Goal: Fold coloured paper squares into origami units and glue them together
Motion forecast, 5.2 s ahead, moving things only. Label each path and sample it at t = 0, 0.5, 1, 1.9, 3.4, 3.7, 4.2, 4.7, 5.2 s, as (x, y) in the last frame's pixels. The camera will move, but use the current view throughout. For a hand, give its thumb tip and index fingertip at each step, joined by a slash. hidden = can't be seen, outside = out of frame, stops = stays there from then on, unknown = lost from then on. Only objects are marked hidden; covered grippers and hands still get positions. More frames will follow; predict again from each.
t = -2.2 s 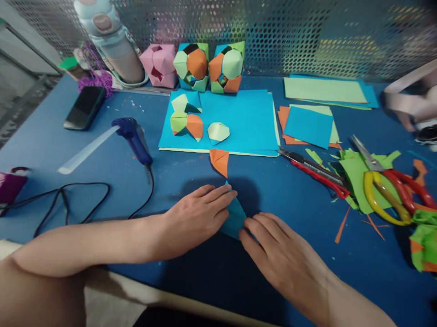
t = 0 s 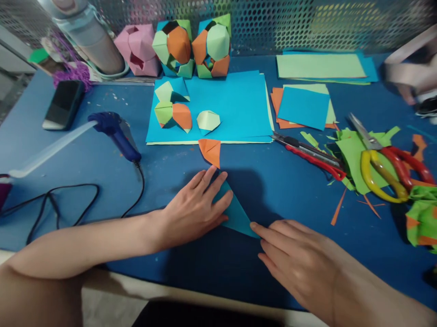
blue origami paper square: (234, 209) (230, 211) (231, 211) (234, 197) (245, 200) (249, 212) (250, 212) (250, 207) (248, 200)
left hand: (224, 214)/(231, 194) (225, 214)/(224, 188) (225, 215)/(228, 186) (213, 191)/(227, 172) (216, 206)/(231, 163) (215, 204)/(243, 186) (217, 210)/(225, 214) (218, 210)/(220, 213) (216, 207)/(220, 211)
right hand: (261, 250)/(260, 255) (245, 250)/(231, 210) (237, 232)/(230, 199) (267, 210)/(258, 214) (262, 194)/(260, 185) (269, 195)/(262, 200) (271, 204)/(257, 200) (265, 214)/(259, 215) (263, 213)/(249, 208)

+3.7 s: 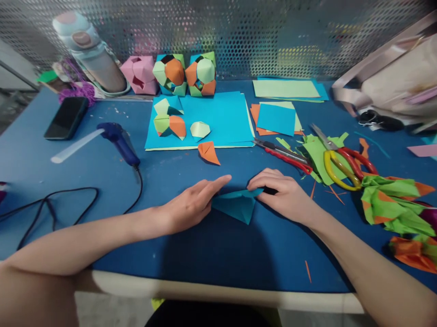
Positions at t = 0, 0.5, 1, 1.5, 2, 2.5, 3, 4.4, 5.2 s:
blue origami paper square: (238, 203) (239, 204) (239, 200) (237, 195) (238, 192) (238, 190) (237, 186) (242, 196) (237, 199)
left hand: (208, 200)/(231, 180) (210, 204)/(218, 209) (211, 204)/(213, 207) (209, 202)/(213, 206) (209, 201)/(213, 205) (209, 201)/(214, 205) (208, 185)/(215, 189) (221, 202)/(227, 203) (225, 198)/(220, 201)
right hand: (254, 188)/(249, 193) (256, 196)/(244, 194) (251, 204)/(247, 207) (250, 205)/(238, 202) (253, 204)/(244, 202) (255, 200)/(242, 199) (244, 209)/(241, 197) (256, 186)/(255, 176) (244, 197)/(242, 198)

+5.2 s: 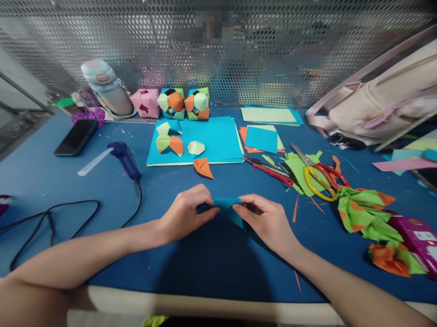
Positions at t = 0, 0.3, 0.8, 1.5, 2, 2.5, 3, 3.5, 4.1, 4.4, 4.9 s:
blue origami paper square: (229, 209) (230, 210) (232, 210) (235, 209) (237, 201) (237, 201) (239, 203) (241, 204) (239, 202) (239, 204) (231, 227)
left hand: (218, 208)/(214, 211) (217, 208)/(217, 210) (216, 207)/(214, 213) (213, 204)/(210, 199) (202, 189)/(207, 187) (232, 244)/(234, 210) (247, 265)/(251, 220) (254, 269)/(257, 222) (235, 240)/(208, 205) (220, 207)/(217, 187) (214, 210)/(217, 196)
right hand: (235, 206)/(233, 208) (238, 202)/(234, 205) (238, 201)/(239, 211) (244, 197)/(245, 207) (246, 193)/(247, 201) (245, 189)/(243, 197) (244, 190)/(241, 195) (244, 191)/(243, 194) (244, 193)/(245, 196) (248, 194)/(248, 190) (240, 217)/(244, 217)

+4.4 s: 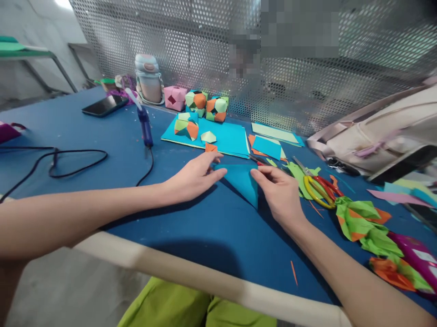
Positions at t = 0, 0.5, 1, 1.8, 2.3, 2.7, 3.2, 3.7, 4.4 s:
blue origami paper square: (242, 181) (230, 199) (234, 194) (233, 192) (228, 188) (227, 186) (227, 190) (229, 191) (231, 193)
left hand: (225, 172)/(225, 161) (217, 181)/(222, 171) (217, 177)/(224, 174) (218, 192)/(232, 185) (227, 182)/(230, 173) (224, 181)/(230, 170) (222, 188)/(230, 172) (223, 192)/(230, 174) (223, 193)/(234, 176)
right hand: (252, 172)/(252, 174) (243, 184)/(246, 189) (251, 171)/(251, 175) (244, 182)/(244, 179) (246, 180)/(245, 170) (246, 180)/(248, 189) (244, 180)/(247, 189) stops

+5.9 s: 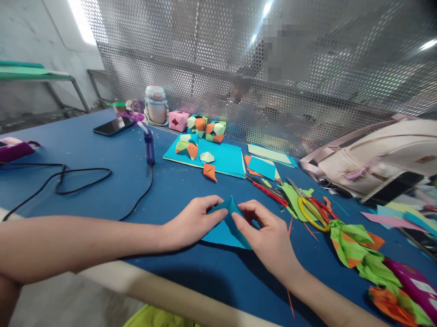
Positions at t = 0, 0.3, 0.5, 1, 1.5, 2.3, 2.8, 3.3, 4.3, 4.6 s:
blue origami paper square: (227, 225) (226, 227) (226, 229) (226, 231) (227, 236) (220, 241) (223, 237) (225, 238) (224, 240) (220, 244)
left hand: (231, 211)/(227, 219) (230, 212)/(229, 216) (227, 214)/(226, 219) (225, 215)/(226, 218) (223, 217)/(229, 220) (224, 228)/(226, 225) (219, 225)/(222, 224) (224, 226)/(230, 224) (222, 224)/(227, 229) (216, 231)/(221, 232)
right hand: (235, 214)/(236, 217) (236, 214)/(236, 219) (233, 216)/(235, 219) (235, 218)/(231, 219) (242, 227)/(228, 226) (235, 236)/(223, 230) (233, 225)/(227, 229) (234, 227)/(226, 228) (233, 227)/(226, 229) (231, 231)/(224, 234)

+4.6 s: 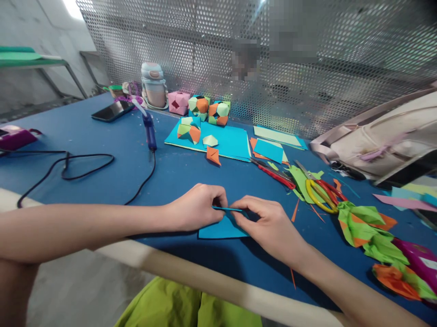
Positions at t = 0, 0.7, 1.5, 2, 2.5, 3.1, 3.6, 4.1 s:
blue origami paper square: (224, 224) (227, 219) (228, 217) (227, 220) (226, 219) (227, 221) (230, 214) (235, 206)
left hand: (220, 213)/(225, 214) (220, 211)/(222, 210) (218, 211)/(220, 209) (218, 214)/(221, 210) (219, 216)/(222, 212) (220, 216)/(223, 213) (225, 202)/(222, 201) (226, 201)/(230, 193)
right hand: (235, 212)/(228, 215) (238, 208)/(226, 207) (239, 201)/(232, 210) (239, 202)/(233, 211) (236, 206)/(232, 214) (236, 210)/(231, 217) (236, 203)/(234, 193) (237, 203)/(234, 188)

